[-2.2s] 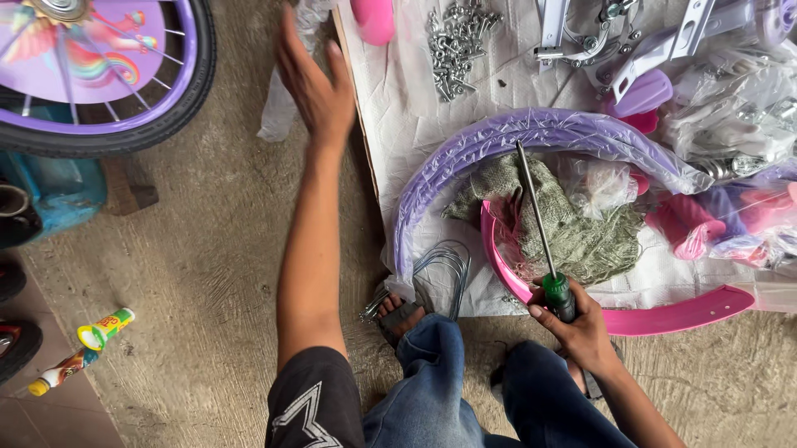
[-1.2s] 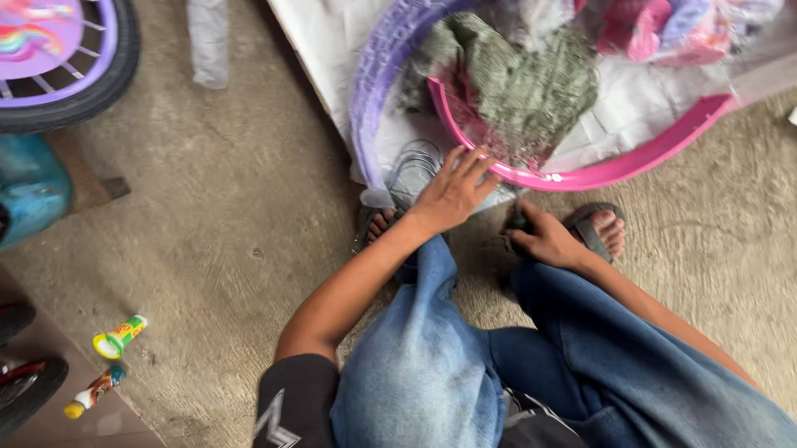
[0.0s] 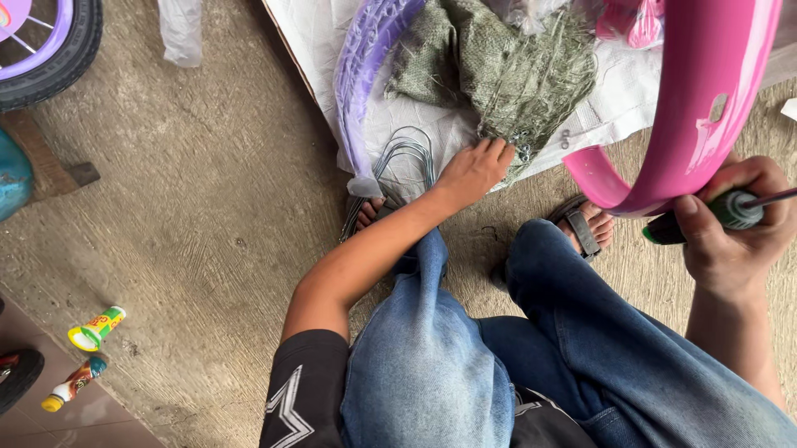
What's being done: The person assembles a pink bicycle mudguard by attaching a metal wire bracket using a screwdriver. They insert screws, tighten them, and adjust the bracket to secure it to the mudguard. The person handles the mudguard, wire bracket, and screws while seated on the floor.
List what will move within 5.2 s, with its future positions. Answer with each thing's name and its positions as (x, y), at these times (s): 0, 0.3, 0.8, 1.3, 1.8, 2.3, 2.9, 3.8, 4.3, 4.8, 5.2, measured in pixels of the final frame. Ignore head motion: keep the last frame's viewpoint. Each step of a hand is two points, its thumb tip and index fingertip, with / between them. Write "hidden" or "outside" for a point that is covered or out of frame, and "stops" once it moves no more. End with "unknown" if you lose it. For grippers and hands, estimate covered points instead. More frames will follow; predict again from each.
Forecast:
pink bicycle mudguard: (700, 112) (708, 143) (602, 211) (350, 344) (403, 189) (460, 279) (445, 288) (418, 271) (402, 245) (393, 236) (391, 237)
green-handled screwdriver: (735, 209) (737, 187) (710, 238) (674, 213) (630, 160) (632, 173) stops
small metal clip: (565, 138) (565, 138) (565, 138) (565, 138) (565, 138) (565, 138) (529, 247) (574, 175) (528, 163) hidden hidden
left hand: (516, 149)/(531, 124) (534, 118)/(540, 104) (535, 312)/(546, 228) (121, 292)/(181, 315) (426, 205)/(453, 162) (487, 289)/(504, 279) (502, 293)/(513, 272) (438, 274)/(460, 215) (401, 246)/(415, 190) (388, 231)/(401, 180) (379, 229)/(392, 181)
right hand: (687, 197)/(711, 208) (707, 174)/(725, 164) (744, 211)/(711, 198) (684, 197)/(676, 179) (611, 153)/(658, 123) (556, 157)/(554, 155) (557, 278)/(556, 261) (577, 202)/(573, 193) (514, 196)/(509, 189) (425, 191)/(432, 189) (421, 198)/(434, 184)

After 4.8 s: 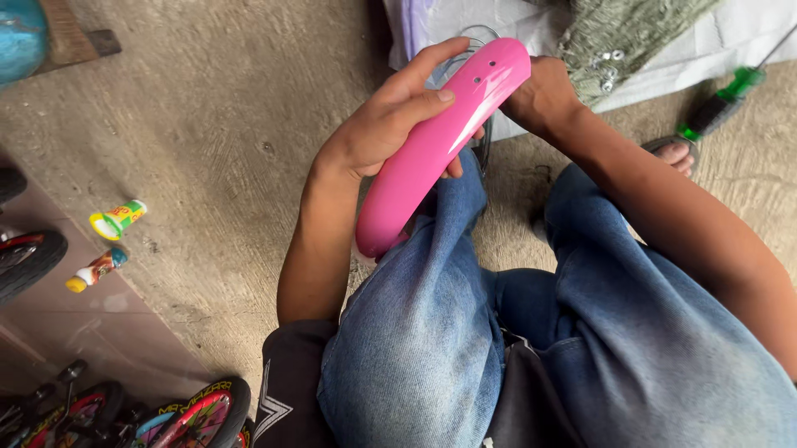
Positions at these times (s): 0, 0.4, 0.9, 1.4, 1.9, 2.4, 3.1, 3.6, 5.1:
pink bicycle mudguard: (427, 149) (422, 145) (461, 201) (493, 222) (476, 251) (464, 270) (460, 282) (458, 290) (461, 296)
U-shaped metal wire bracket: hidden hidden (624, 169) (622, 206) (593, 214) (536, 239) (516, 247) (511, 237) (511, 231)
small metal clip: hidden hidden hidden hidden hidden (560, 248) (526, 261) (525, 261) (535, 259)
left hand: (447, 99)/(469, 44) (436, 96)/(456, 44) (473, 168)/(498, 146) (525, 197)/(557, 177) (504, 225)/(545, 191) (496, 259)/(529, 225) (499, 298)/(516, 235) (504, 277)/(506, 244) (503, 285)/(508, 253)
right hand: (482, 82)/(489, 82) (476, 89)/(494, 74) (704, 125)/(706, 137) (616, 243)/(637, 237) (574, 260)/(591, 252) (544, 303)/(559, 288) (559, 280)/(532, 272) (543, 287)/(514, 289) (551, 268)/(531, 215)

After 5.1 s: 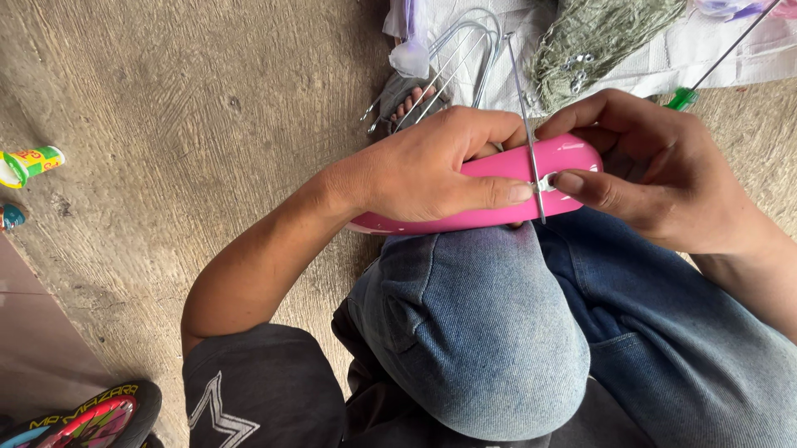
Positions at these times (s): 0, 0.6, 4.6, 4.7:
pink bicycle mudguard: (471, 217) (471, 215) outside outside
U-shaped metal wire bracket: (530, 147) (533, 144) outside outside
small metal clip: (544, 185) (543, 188) hidden outside
left hand: (522, 196)/(521, 175) (526, 193)/(505, 174) outside outside

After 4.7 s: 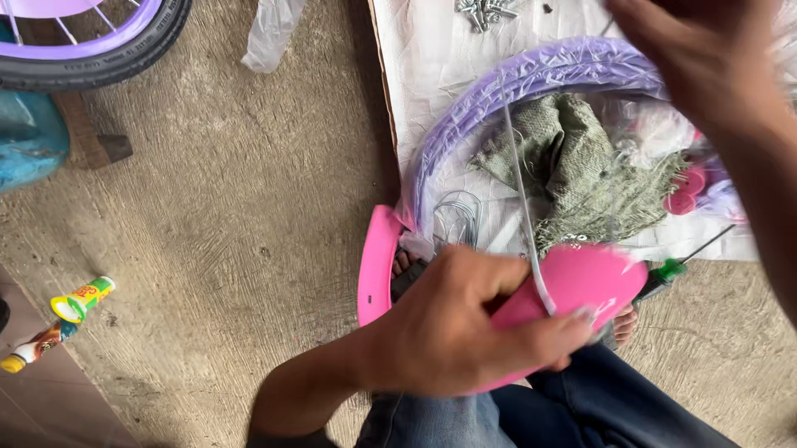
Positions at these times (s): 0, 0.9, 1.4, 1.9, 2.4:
pink bicycle mudguard: (511, 330) (574, 399) (558, 388) (554, 386) (550, 387)
U-shaped metal wire bracket: (537, 268) (621, 317) (606, 305) (593, 286) (586, 282)
small metal clip: (595, 317) (663, 375) (652, 359) (620, 354) (630, 345)
small silver screw: hidden (669, 373) (655, 358) (647, 348) (640, 340)
left hand: (570, 338)/(551, 344) (657, 401)/(644, 367) (632, 373)/(628, 351) (617, 310)/(559, 362) (622, 322)/(632, 331)

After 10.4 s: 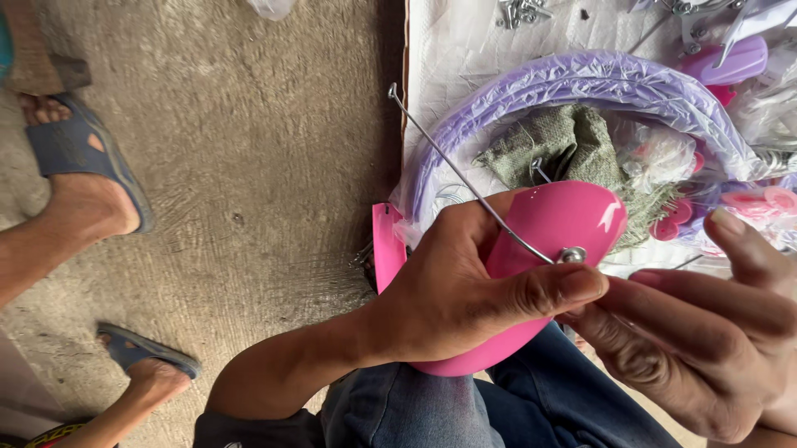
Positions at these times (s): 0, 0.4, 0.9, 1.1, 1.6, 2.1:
U-shaped metal wire bracket: (511, 231) (485, 232) (502, 241) (497, 245) (485, 249) (491, 242)
small metal clip: (570, 259) (532, 251) (540, 263) (541, 264) (543, 266) hidden
small silver screw: (572, 255) (532, 249) (540, 261) (541, 261) (543, 263) hidden
left hand: (579, 290)/(589, 259) (557, 278)/(567, 256) (570, 281)/(575, 286) (571, 285)/(573, 295) (552, 285)/(569, 276) (553, 275)/(563, 250)
right hand: (566, 320)/(550, 310) (641, 249)/(634, 236) (594, 277)/(576, 278) (601, 288)/(582, 286) (591, 282)/(571, 278) (588, 280)/(576, 266)

